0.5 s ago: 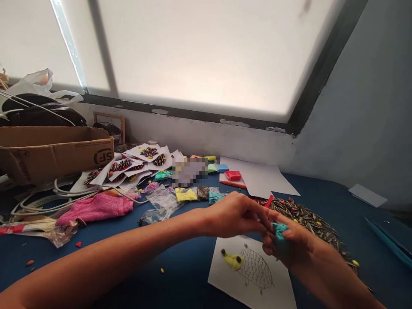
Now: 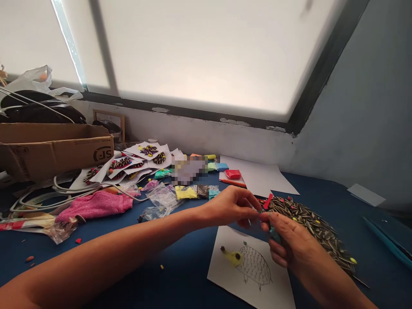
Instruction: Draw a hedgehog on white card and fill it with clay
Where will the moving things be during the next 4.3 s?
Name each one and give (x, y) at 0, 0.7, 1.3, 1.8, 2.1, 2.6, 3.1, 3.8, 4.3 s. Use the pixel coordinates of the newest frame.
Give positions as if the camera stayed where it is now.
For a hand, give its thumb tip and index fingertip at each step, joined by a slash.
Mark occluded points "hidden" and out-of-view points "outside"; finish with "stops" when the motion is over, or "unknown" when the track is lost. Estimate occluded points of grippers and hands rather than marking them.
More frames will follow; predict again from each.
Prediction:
teal clay lump: (275, 233) (270, 223) (253, 207) (249, 216) (262, 225) (267, 219) (260, 213) (269, 222) (271, 226)
left hand: (267, 218)/(263, 217) (281, 225)/(277, 228) (260, 199)/(259, 203) (256, 210)/(255, 211) (272, 218)/(264, 227) (278, 234)/(272, 219) (270, 217)/(264, 214) (281, 228)/(271, 225) (285, 216)/(264, 222)
right hand: (268, 212)/(260, 220) (267, 229)/(265, 218) (243, 240)/(240, 245) (260, 229)/(258, 229) (265, 229)/(268, 234) (268, 227)/(271, 228) (278, 222)/(277, 222) (275, 228)/(267, 220) (276, 229)/(270, 211)

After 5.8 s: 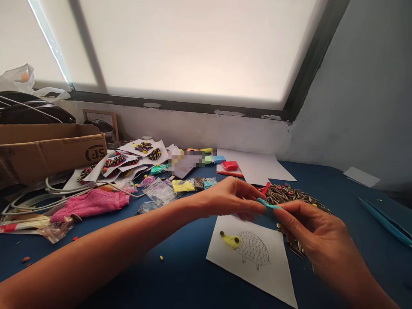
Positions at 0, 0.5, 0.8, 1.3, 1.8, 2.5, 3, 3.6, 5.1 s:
teal clay lump: (269, 208) (271, 211) (266, 216) (269, 219) (267, 215) (257, 224) (256, 222) (266, 216) (263, 240)
left hand: (273, 213)/(270, 209) (273, 223)/(268, 207) (269, 231)/(259, 229) (273, 221)/(267, 222) (275, 214)/(268, 215) (275, 216)/(266, 217) (278, 209)/(263, 217) (267, 210)/(263, 208) (234, 213)/(241, 218)
right hand: (272, 211)/(269, 214) (270, 210)/(268, 212) (271, 208)/(267, 217) (266, 217)/(264, 216) (265, 217)/(265, 227) (265, 221)/(270, 239) (264, 224)/(259, 210) (263, 225)/(260, 219) (256, 234)/(257, 238)

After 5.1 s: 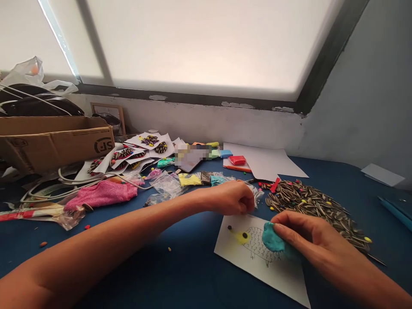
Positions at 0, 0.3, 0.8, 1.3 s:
teal clay lump: (275, 238) (265, 241) (261, 241) (259, 241)
right hand: (267, 231)/(267, 235) (260, 227)/(256, 237) (256, 227)/(253, 236) (254, 225)/(254, 229)

